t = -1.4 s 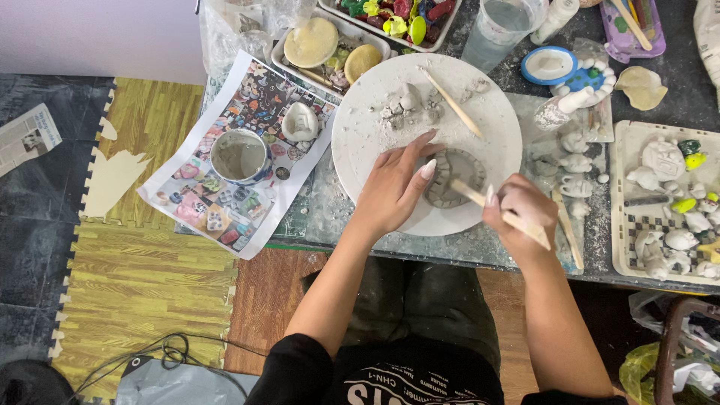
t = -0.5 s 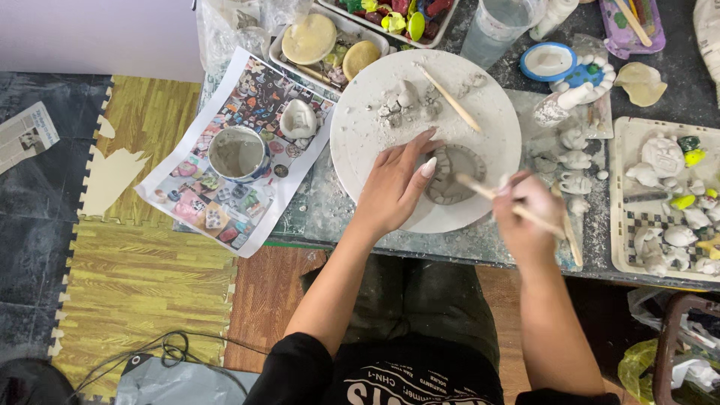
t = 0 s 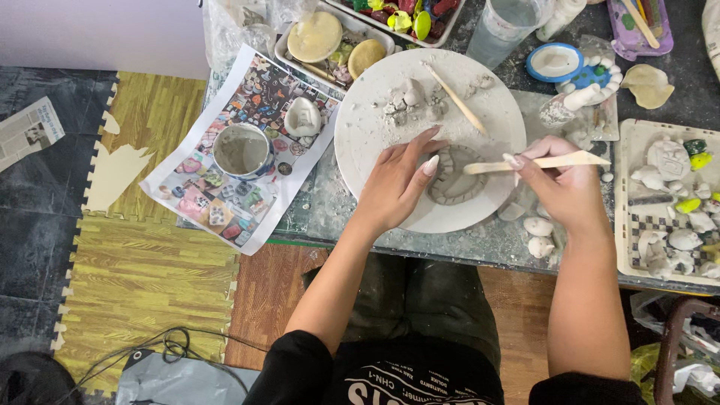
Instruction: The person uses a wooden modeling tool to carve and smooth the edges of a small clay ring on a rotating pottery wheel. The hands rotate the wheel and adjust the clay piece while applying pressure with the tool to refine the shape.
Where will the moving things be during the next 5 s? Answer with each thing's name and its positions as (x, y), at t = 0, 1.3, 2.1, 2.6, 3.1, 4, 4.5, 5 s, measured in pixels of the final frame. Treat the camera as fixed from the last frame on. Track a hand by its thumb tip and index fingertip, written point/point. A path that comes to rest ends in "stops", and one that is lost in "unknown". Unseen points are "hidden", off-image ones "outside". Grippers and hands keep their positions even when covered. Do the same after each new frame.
flat wooden modeling tool: (536, 163) (496, 181) (498, 188) (521, 172) (501, 179) (549, 203) (537, 173) (478, 166)
small gray clay ring: (457, 174) (457, 174) (457, 174) (457, 174) (457, 174) (413, 177) (394, 159) (391, 152)
left hand: (434, 162)/(434, 128) (433, 163)/(435, 129) (453, 144)/(457, 117) (439, 129)/(445, 107) (439, 130)/(443, 106) (389, 167)/(389, 138) (367, 131)/(386, 121) (363, 114)/(390, 111)
right hand: (516, 161)/(523, 164) (478, 168)/(494, 180) (482, 174)/(497, 184) (505, 146)/(509, 166) (491, 155)/(501, 174) (549, 193)/(531, 203) (517, 188)/(513, 165) (469, 167)/(470, 161)

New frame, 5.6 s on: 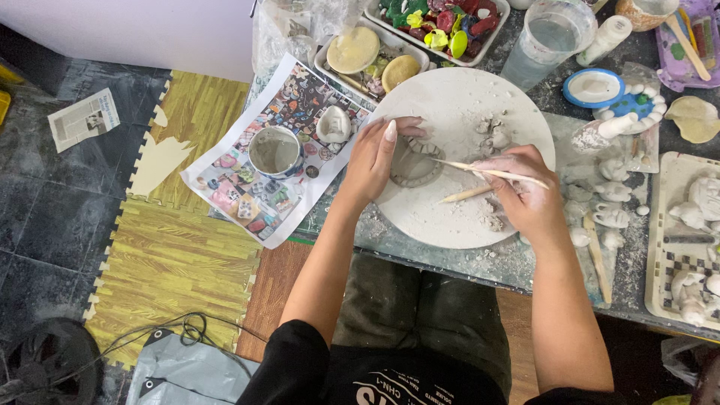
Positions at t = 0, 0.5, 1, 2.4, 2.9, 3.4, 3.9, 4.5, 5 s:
flat wooden modeling tool: (492, 172) (504, 170) (510, 169) (505, 172) (512, 174) (503, 172) (550, 173) (553, 209) (535, 186)
right hand: (486, 174)/(481, 164) (496, 174)/(491, 163) (499, 171)/(503, 167) (489, 166)/(493, 171) (495, 164)/(499, 170) (484, 168)/(492, 169) (545, 167)/(531, 171) (564, 210)/(558, 202) (529, 175)/(504, 170)

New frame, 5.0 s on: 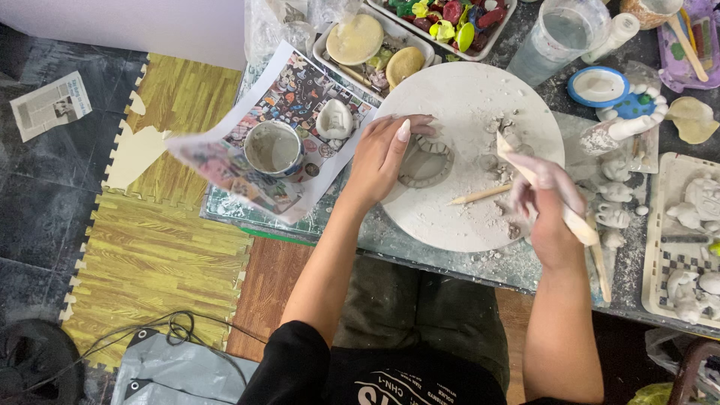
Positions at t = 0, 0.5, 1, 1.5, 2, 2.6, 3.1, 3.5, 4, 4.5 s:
flat wooden modeling tool: (546, 188) (499, 189) (492, 189) (528, 202) (504, 178) (529, 189) (512, 170) (508, 171) (559, 178) (576, 213)
small gray clay ring: (425, 161) (425, 161) (425, 161) (425, 161) (425, 161) (425, 161) (425, 161) (425, 161) (425, 161) (438, 185)
left hand: (405, 126)/(429, 119) (405, 125)/(429, 118) (405, 125)/(429, 119) (404, 126)/(430, 120) (403, 124)/(428, 118) (404, 124)/(429, 120) (403, 124)/(427, 118) (403, 125)/(427, 119) (405, 127)/(429, 121) (421, 153)/(434, 137)
right hand: (541, 177)/(514, 170) (482, 182)/(482, 184) (475, 182)/(478, 184) (508, 189)/(504, 197) (485, 177)/(480, 169) (507, 186)/(503, 183) (493, 171)/(488, 165) (493, 169)/(486, 164) (543, 177)/(542, 175) (587, 208)/(601, 193)

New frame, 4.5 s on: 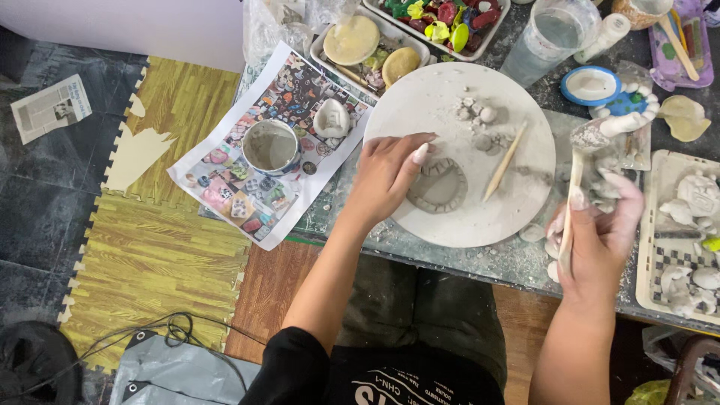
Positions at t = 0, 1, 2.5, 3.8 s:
flat wooden modeling tool: (571, 211) (510, 168) (502, 188) (510, 222)
small gray clay ring: (436, 185) (442, 186) (454, 188) (463, 192)
left hand: (420, 152)/(432, 138) (436, 141)/(456, 138) (447, 160)/(462, 150) (461, 155)/(468, 144)
right hand: (582, 206)/(596, 191) (488, 173)/(487, 168) (486, 180)/(497, 186) (497, 205)/(509, 209)

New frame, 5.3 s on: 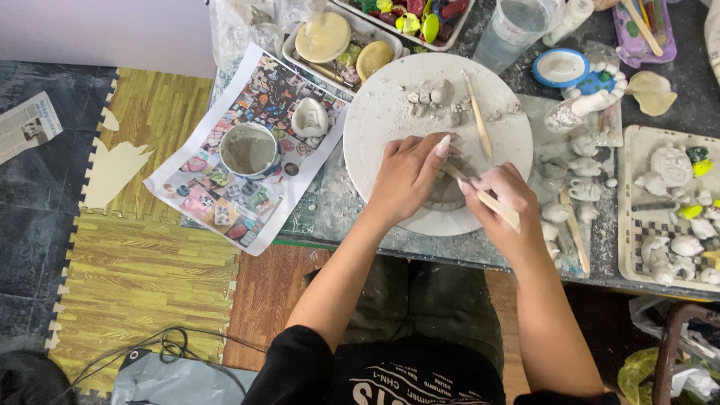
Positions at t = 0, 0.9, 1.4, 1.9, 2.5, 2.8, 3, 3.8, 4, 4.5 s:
flat wooden modeling tool: (481, 197) (496, 188) (490, 190) (491, 189) (503, 184) (506, 211) (529, 203) (496, 212) (488, 196) (518, 206)
right hand: (465, 186)/(479, 187) (477, 181)/(488, 184) (473, 182)/(487, 181) (474, 180)/(489, 181) (484, 177)/(496, 179) (485, 195)/(505, 207) (500, 181)/(507, 195) (480, 191)/(495, 205) (474, 180)/(487, 191) (496, 181)/(505, 194)

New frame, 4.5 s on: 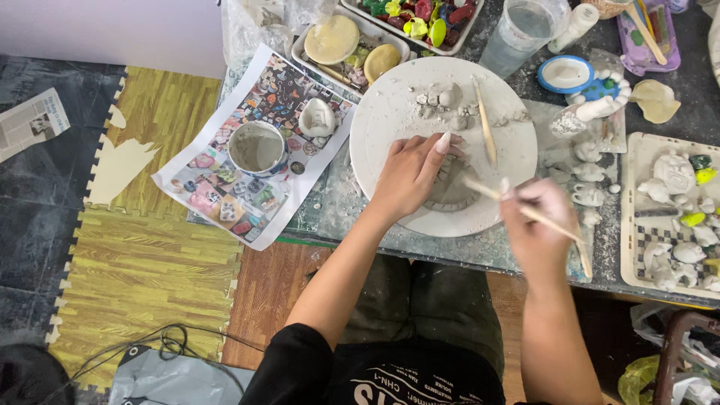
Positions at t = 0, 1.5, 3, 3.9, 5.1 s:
flat wooden modeling tool: (523, 209) (505, 183) (534, 204) (483, 148) (488, 123)
small gray clay ring: (449, 183) (449, 183) (462, 176) (421, 173) (425, 170)
left hand: (442, 142)/(455, 141) (437, 134)/(458, 154) (451, 144)/(458, 138) (428, 110)/(445, 150) (430, 109)/(443, 140)
right hand: (502, 185)/(511, 198) (493, 173)/(501, 187) (519, 179)/(521, 193) (487, 148)/(484, 139) (486, 125)/(487, 121)

